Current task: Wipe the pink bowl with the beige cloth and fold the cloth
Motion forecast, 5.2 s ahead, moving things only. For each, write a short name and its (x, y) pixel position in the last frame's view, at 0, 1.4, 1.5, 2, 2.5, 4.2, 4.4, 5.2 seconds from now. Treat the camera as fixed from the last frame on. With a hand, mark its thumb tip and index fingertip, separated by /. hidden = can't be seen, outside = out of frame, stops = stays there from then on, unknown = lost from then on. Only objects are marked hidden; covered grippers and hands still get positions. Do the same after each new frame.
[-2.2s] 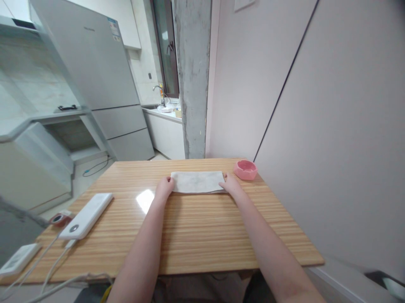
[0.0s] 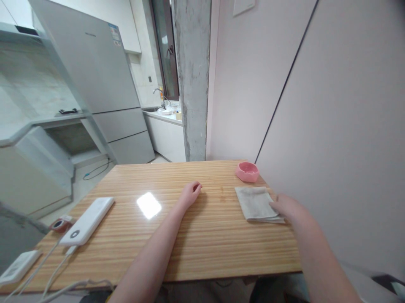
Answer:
beige cloth: (258, 205) (261, 204) (261, 204) (261, 204) (261, 204) (210, 200) (190, 201) (120, 213)
pink bowl: (247, 172) (247, 172) (247, 172) (247, 172) (239, 167) (136, 181) stops
left hand: (201, 186)/(202, 191) (198, 190)/(202, 191) (198, 190)/(202, 191) (201, 188)/(202, 193) (200, 186)/(202, 189) (185, 182)/(182, 173) (172, 201)/(174, 182) (149, 200)/(146, 196)
right hand: (270, 201)/(270, 199) (195, 185)/(192, 186) (195, 185)/(192, 185) (212, 176)/(212, 168) (234, 173)/(236, 171) (202, 181)/(206, 184) unknown

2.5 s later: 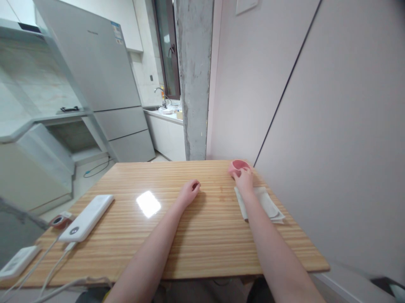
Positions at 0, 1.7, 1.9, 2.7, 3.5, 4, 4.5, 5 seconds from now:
beige cloth: (263, 205) (209, 200) (189, 200) (119, 211) (123, 210) stops
pink bowl: (239, 167) (136, 180) stops
left hand: (199, 186)/(201, 188) (185, 181)/(182, 172) (171, 199)/(174, 181) (148, 199)/(146, 195) (205, 188)/(208, 188) (205, 188)/(208, 188) (205, 188)/(209, 188) (149, 176)/(139, 173)
right hand: (234, 173)/(235, 171) (202, 181)/(205, 183) unknown

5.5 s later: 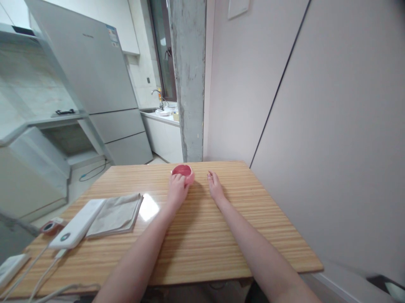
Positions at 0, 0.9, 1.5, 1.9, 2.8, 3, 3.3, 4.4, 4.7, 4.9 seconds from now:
beige cloth: (116, 215) (116, 215) (147, 208) (193, 185) (198, 182) (201, 179) (194, 181) (198, 181) (192, 183) (197, 181)
pink bowl: (183, 174) (196, 184) (196, 185) (195, 184) (192, 183) (195, 177) (186, 176) (190, 176) (183, 177) (190, 175)
left hand: (187, 182)/(186, 184) (149, 191)/(152, 185) (135, 204)/(130, 194) (184, 176)/(183, 167) (190, 182)/(191, 183) (193, 178)/(185, 171) (183, 176)/(179, 171) (192, 179)/(180, 170) (185, 176)/(178, 168) (191, 177)/(185, 173)

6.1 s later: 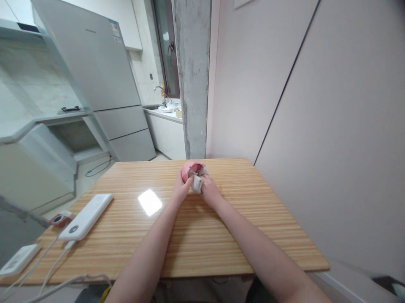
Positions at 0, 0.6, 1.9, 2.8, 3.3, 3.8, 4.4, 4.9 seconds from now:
left hand: (193, 175)/(188, 170) (190, 175)/(182, 166) (190, 175)/(184, 169) (193, 175)/(179, 168) (192, 174)/(183, 169) (190, 174)/(184, 168) stops

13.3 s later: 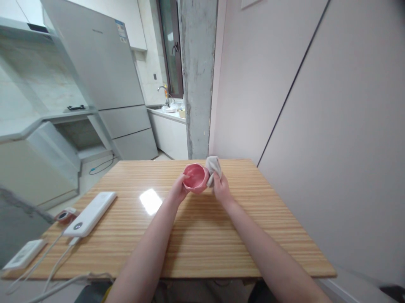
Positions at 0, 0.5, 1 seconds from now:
left hand: (191, 176)/(193, 170) (193, 170)/(200, 169) (192, 170)/(202, 171)

